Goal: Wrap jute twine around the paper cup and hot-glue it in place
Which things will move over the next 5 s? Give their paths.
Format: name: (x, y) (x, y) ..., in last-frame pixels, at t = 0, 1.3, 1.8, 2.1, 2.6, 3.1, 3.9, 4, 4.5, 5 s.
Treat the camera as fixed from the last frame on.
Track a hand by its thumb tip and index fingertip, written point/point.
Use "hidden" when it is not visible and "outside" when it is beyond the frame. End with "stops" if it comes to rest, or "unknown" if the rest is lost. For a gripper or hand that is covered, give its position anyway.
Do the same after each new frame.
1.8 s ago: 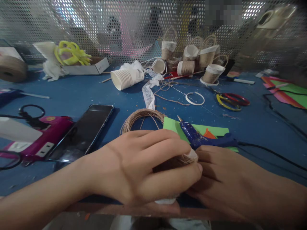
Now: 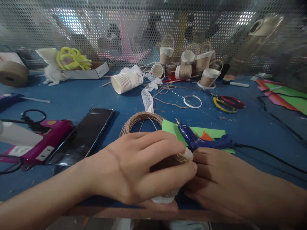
twine-wrapped paper cup: (168, 171) (166, 165) (166, 163) (165, 162) (164, 158) (164, 158) (164, 157) (164, 157) (164, 156) (163, 154)
left hand: (181, 204)/(190, 169) (183, 192)/(183, 151) (180, 190)/(184, 147) (182, 189)/(182, 146) (180, 183)/(179, 140) (181, 182)/(180, 139) (181, 181)/(179, 138) (182, 180)/(180, 138) (181, 179)/(180, 138) (182, 178)/(180, 135)
right hand: (183, 196)/(193, 196) (186, 188)/(191, 191) (186, 185)/(191, 189) (188, 184)/(190, 188) (189, 177)/(188, 180) (189, 177)/(185, 176) (191, 177)/(187, 180) (190, 177)/(188, 181) (190, 177)/(188, 180) (195, 171)/(188, 168)

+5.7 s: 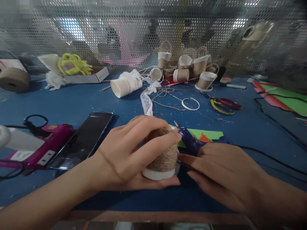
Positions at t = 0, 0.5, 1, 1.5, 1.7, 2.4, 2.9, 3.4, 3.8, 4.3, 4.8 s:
jute twine strand: (180, 163) (181, 163) (180, 163) (179, 163) (179, 163) (180, 168) (180, 168) (181, 163) (184, 160) (186, 157) (188, 158)
left hand: (179, 179)/(175, 138) (175, 177)/(175, 137) (175, 172)/(176, 139) (175, 173)/(175, 138) (174, 172)/(174, 138) (175, 172)/(175, 139) (176, 174)/(174, 137) (175, 174)/(174, 138) (176, 184)/(177, 141) (177, 180)/(177, 140) (175, 178)/(175, 138)
right hand: (193, 173)/(179, 162) (192, 170)/(182, 164) (190, 166)/(182, 163) (190, 168)/(182, 164) (188, 169)/(183, 168) (188, 172)/(187, 175) (190, 171)/(185, 174) (191, 164)/(185, 165) (196, 161)/(189, 162) (199, 156)/(192, 158) (202, 159)/(195, 159)

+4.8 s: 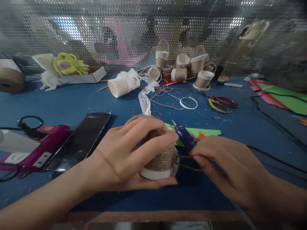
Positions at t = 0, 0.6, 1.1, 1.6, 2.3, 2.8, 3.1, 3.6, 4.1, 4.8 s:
twine-wrapped paper cup: (158, 155) (157, 154) (154, 147) (155, 147) (157, 151) (157, 153) stops
jute twine strand: (186, 157) (184, 164) (189, 166) (180, 157) (179, 155) (178, 158) (177, 158) (177, 152) stops
left hand: (173, 177)/(173, 137) (176, 182)/(171, 134) (175, 176)/(166, 127) (175, 176)/(168, 129) (175, 174)/(171, 132) (174, 174)/(172, 134) (172, 174)/(172, 136) stops
right hand: (199, 157)/(193, 158) (195, 165)/(185, 151) (189, 171)/(187, 166) (189, 161)/(184, 163) (190, 160)/(181, 161) (186, 167)/(182, 172) (183, 172)/(175, 170) (181, 174)/(175, 171) stops

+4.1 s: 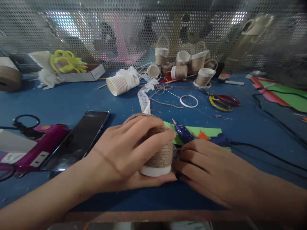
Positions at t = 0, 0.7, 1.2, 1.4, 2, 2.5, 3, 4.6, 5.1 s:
twine-wrapped paper cup: (157, 153) (157, 153) (157, 153) (157, 153) (157, 153) (156, 153) (156, 150) (158, 134) (156, 130)
blue hot glue gun: (188, 136) (188, 136) (188, 136) (188, 136) (188, 136) (188, 136) (188, 136) (212, 117) (232, 108)
jute twine strand: (177, 150) (177, 151) (177, 151) (177, 151) (177, 151) (180, 153) (181, 153) (192, 130) (192, 130)
left hand: (172, 171)/(172, 135) (172, 171)/(172, 135) (171, 171)/(171, 136) (171, 172)/(171, 137) (172, 172)/(173, 136) (171, 170)/(171, 136) (171, 168)/(169, 132) (168, 156)/(167, 112) (161, 154)/(164, 108)
right hand: (181, 173)/(176, 172) (181, 174)/(175, 171) (182, 174)/(177, 173) (182, 173)/(177, 173) (181, 173)/(177, 173) (190, 175)/(181, 177) (199, 158)/(185, 156) (205, 127)/(203, 117) (212, 117)/(206, 126)

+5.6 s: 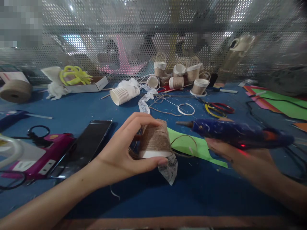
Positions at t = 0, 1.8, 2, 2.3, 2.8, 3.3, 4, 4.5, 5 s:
blue hot glue gun: hidden (241, 170) (239, 165) (238, 172) (240, 175) (238, 172) (242, 177) stops
left hand: (163, 157)/(162, 127) (160, 158)/(157, 130) (161, 161)/(156, 127) (164, 160)/(160, 131) (164, 160)/(161, 128) (164, 165)/(155, 114) (166, 168)/(155, 115) (169, 172)/(157, 115) (170, 173)/(158, 113)

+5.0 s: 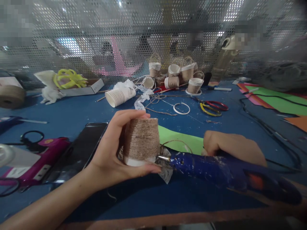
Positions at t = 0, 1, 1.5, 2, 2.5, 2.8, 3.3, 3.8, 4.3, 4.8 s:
twine-wrapped paper cup: (141, 141) (136, 137) (145, 146) (146, 149) (149, 153) (151, 154) (153, 154) (155, 157) (158, 160) (163, 154)
blue hot glue gun: (230, 174) (190, 141) (179, 139) stops
jute twine strand: (181, 142) (181, 142) (171, 172) (173, 164) (175, 168) (176, 168) (178, 165) (177, 167) (185, 172) (185, 172)
left hand: (162, 172)/(149, 113) (156, 174)/(138, 108) (166, 174)/(156, 121) (169, 176)/(159, 126) (173, 188)/(158, 125) (178, 195)/(159, 125) (178, 196)/(158, 125) (182, 204)/(160, 128) (179, 213)/(163, 126) (174, 191)/(170, 128)
right hand: (207, 153)/(214, 161) (192, 145)/(180, 122) (182, 178)/(177, 169) (189, 166)/(184, 169) (182, 168)/(183, 176) (183, 167)/(183, 177) (183, 162)/(185, 173) (179, 168)/(183, 180) (172, 185)/(172, 139) (179, 170)/(174, 135)

